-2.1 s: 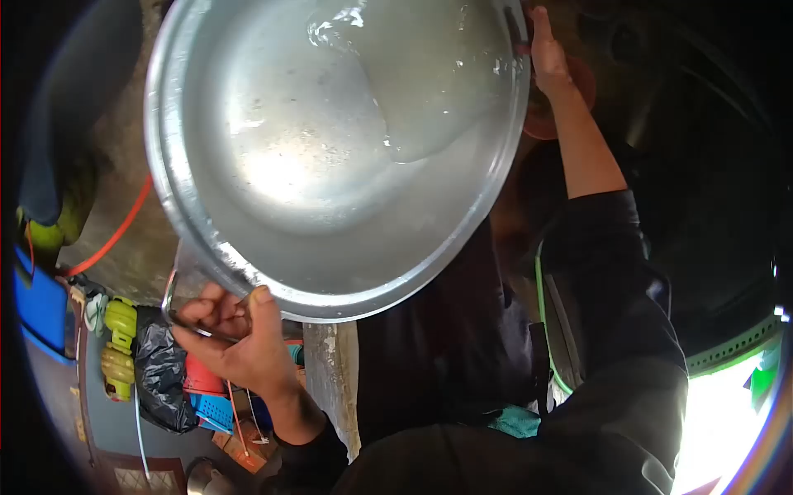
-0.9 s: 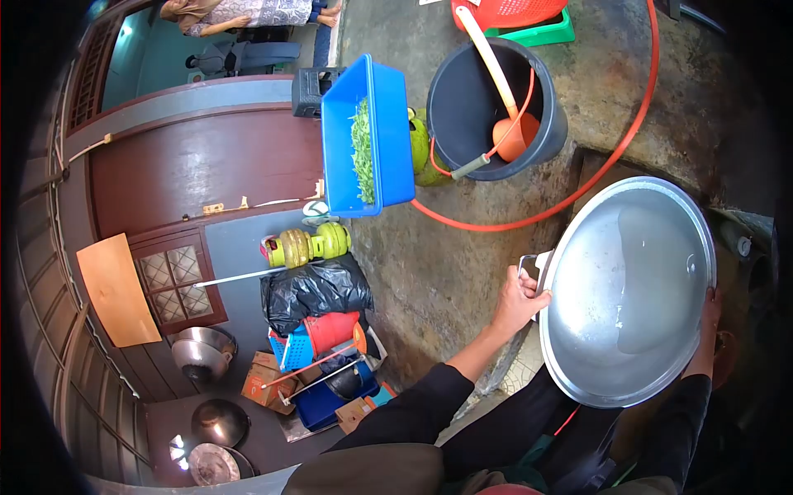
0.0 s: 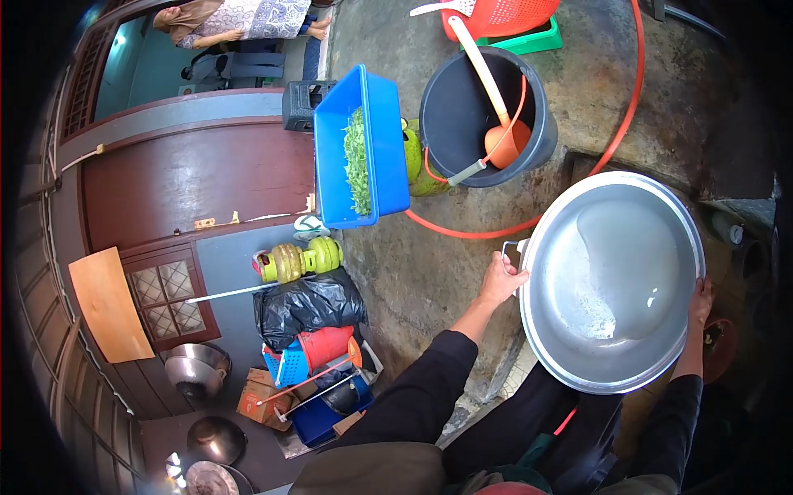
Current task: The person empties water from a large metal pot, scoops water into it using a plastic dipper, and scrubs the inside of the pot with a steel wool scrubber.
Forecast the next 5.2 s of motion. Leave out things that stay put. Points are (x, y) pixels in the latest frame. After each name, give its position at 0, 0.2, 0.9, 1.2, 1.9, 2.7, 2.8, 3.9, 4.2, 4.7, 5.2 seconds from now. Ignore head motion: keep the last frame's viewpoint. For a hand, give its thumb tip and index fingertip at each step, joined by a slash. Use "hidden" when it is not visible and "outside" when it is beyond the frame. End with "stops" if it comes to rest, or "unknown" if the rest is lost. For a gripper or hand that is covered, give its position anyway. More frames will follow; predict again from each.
large metal pot: (611, 282) (607, 281) (603, 277) (602, 277) (613, 273) (527, 427) stops
left hand: (527, 273)/(507, 263) (523, 271)/(504, 262) (521, 271)/(504, 262) (523, 275)/(506, 266) (531, 272)/(514, 259) (466, 458)/(471, 430) (464, 459)/(469, 431) (434, 450)/(439, 444) (425, 457)/(433, 447) (432, 449)/(438, 426) (432, 440)/(437, 418)
right hand: (700, 279)/(707, 273) (697, 279)/(704, 273) (693, 293)/(701, 288) (696, 293)/(704, 287) (699, 292)/(710, 285) (652, 476)/(661, 459) (654, 479)/(662, 461) unknown

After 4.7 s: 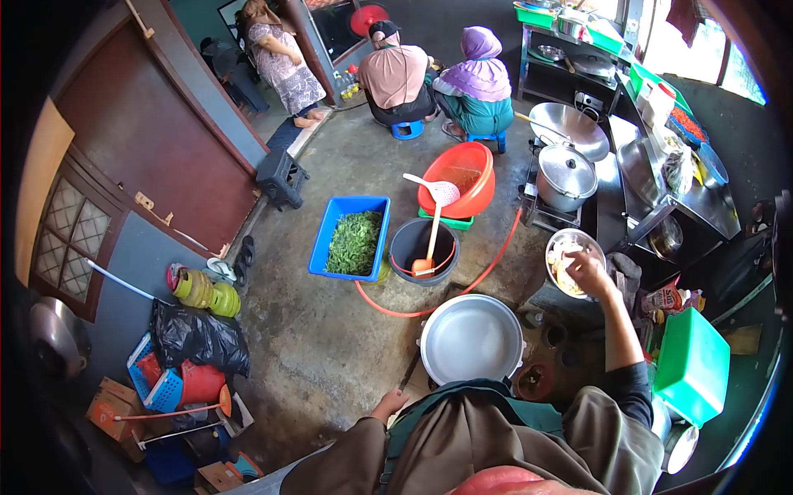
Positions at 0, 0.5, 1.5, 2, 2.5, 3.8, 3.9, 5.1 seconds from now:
left hand: (409, 395)/(401, 391) (407, 392)/(398, 388) (481, 257)/(524, 249) (531, 283)/(565, 273) (528, 304)/(565, 288) (583, 357)/(615, 335) (583, 350)/(616, 328) (413, 404)/(406, 401)
right hand: (570, 268)/(568, 256) (529, 362)/(529, 356) (532, 381)/(533, 376) (533, 382)/(534, 377) (533, 383)/(534, 378) (532, 384)/(532, 379) (532, 384)/(532, 379) (549, 375)/(548, 370)

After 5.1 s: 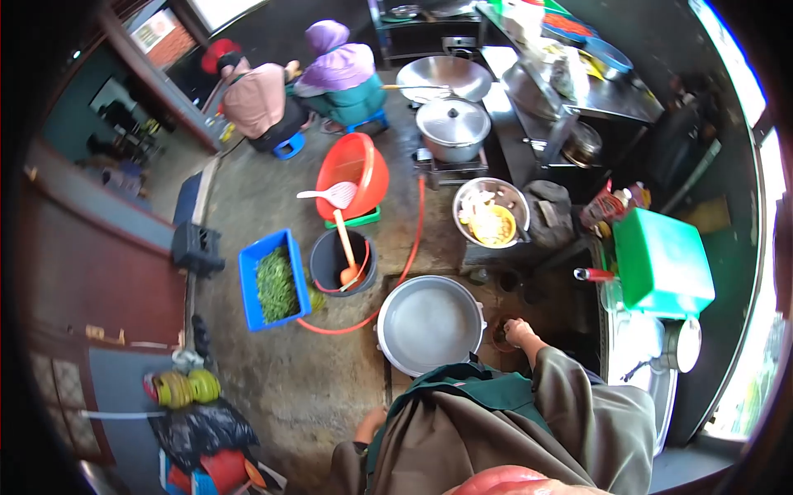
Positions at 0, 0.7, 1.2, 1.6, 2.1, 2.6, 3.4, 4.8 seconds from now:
large metal pot: (429, 325) (429, 325) (429, 325) (429, 325) (429, 325) (429, 325) (430, 321) (448, 337)
left hand: (393, 413)/(388, 412) (403, 396)/(400, 397) (409, 387)/(407, 389) (412, 395)/(410, 396) (412, 374)/(411, 377) (378, 355)/(384, 366) (372, 344)/(379, 345) (391, 329)/(383, 329)
right hand: (509, 334)/(506, 329) (509, 335)/(511, 326) (517, 334)/(518, 326) (504, 339)/(504, 334) (485, 336)/(493, 331) (489, 315)/(490, 325) (490, 310)/(490, 313) (510, 352)/(507, 363)

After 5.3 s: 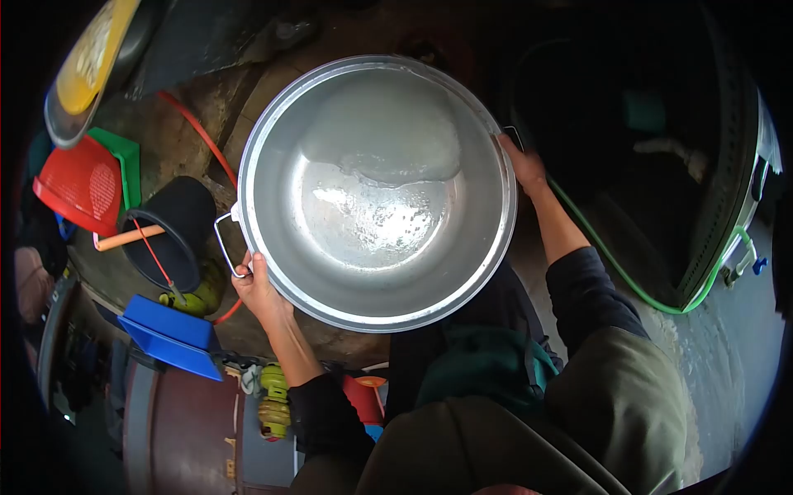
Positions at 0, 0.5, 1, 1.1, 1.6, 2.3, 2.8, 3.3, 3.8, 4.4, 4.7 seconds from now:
large metal pot: (377, 194) (400, 188) (399, 194) (403, 195) (416, 187) (403, 168) (414, 172) (409, 174) (404, 152) (414, 148) (414, 147)
left hand: (255, 255)/(248, 270) (259, 221)/(244, 238) (252, 231)/(234, 247) (249, 234)/(231, 249) (255, 234)/(230, 253) (266, 250)/(240, 264) (268, 277)/(237, 277) (249, 302)/(221, 306) (294, 251)/(263, 247) (332, 276)/(302, 283) (339, 274)/(308, 296)
right hand: (501, 138)/(517, 148) (517, 133)/(525, 140) (511, 137)/(513, 144) (513, 138)/(513, 145) (524, 128)/(526, 135) (527, 127)/(526, 139) (523, 109)/(511, 128) (518, 105)/(507, 126) (526, 105)/(523, 119) (528, 100)/(529, 103) (520, 101)/(521, 103)

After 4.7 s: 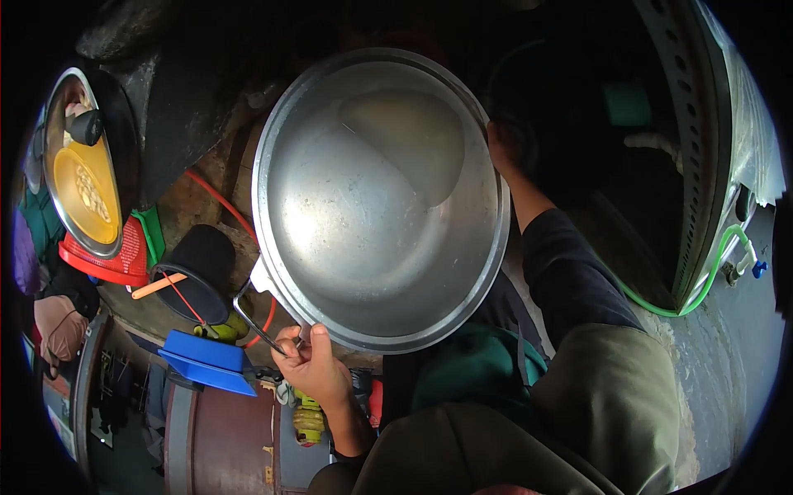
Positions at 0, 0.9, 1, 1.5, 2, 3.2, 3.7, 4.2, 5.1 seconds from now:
large metal pot: (380, 200) (387, 209) (390, 216) (389, 246) (389, 259) (385, 247) (382, 237) (360, 237) (334, 184)
left hand: (317, 330)/(296, 348) (261, 366)/(298, 368) (253, 380)/(290, 377) (228, 452)/(253, 425) outside/(229, 450) unknown
right hand: (489, 123)/(494, 121) (485, 117)/(489, 123) (484, 124)/(493, 129) (474, 140)/(484, 152) (466, 141)/(476, 157) (455, 139)/(462, 153) (456, 131)/(460, 151) (475, 124)/(482, 143) (383, 131)/(401, 116)

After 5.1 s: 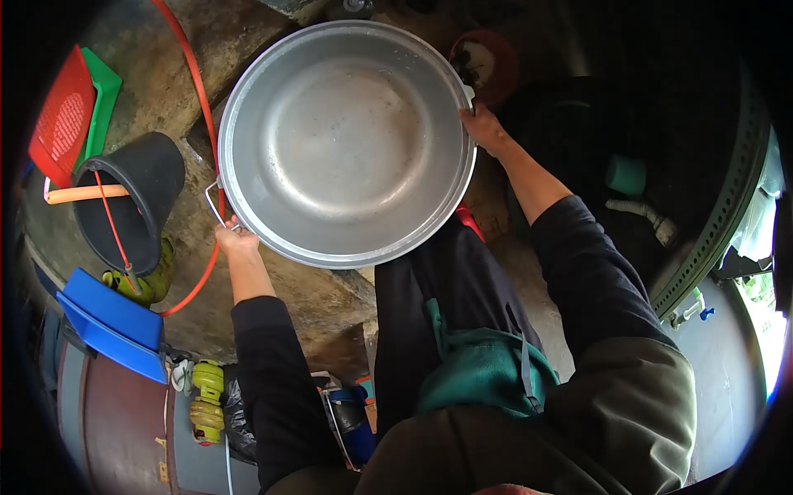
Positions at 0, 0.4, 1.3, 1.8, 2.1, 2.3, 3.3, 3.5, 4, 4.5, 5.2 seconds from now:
large metal pot: (347, 144) (342, 135) (335, 130) (332, 123) (327, 125) (326, 125) (327, 124) stops
small red plastic strainer basket: (483, 66) (483, 66) (483, 66) (483, 66) (483, 66) (486, 69) (560, 20) (560, 20) (560, 20) (560, 20) hidden
left hand: (221, 223)/(228, 226) (221, 213)/(228, 213) (215, 207)/(229, 205) (201, 185)/(217, 189) (210, 173)/(223, 172) (212, 172)/(223, 171) (233, 173)/(220, 190) (285, 209)/(261, 209) (377, 292)/(373, 292) (391, 405)/(389, 399) (476, 353)/(472, 334)
right hand: (460, 109)/(473, 105) (449, 104)/(462, 99) (439, 104)/(453, 97) (441, 108)/(453, 105) (483, 103)/(471, 112) (477, 99)/(464, 104) (525, 44)/(522, 45) (497, 80)/(497, 81) (491, 254)/(489, 252) (539, 304)/(535, 303) (569, 226)/(577, 212)

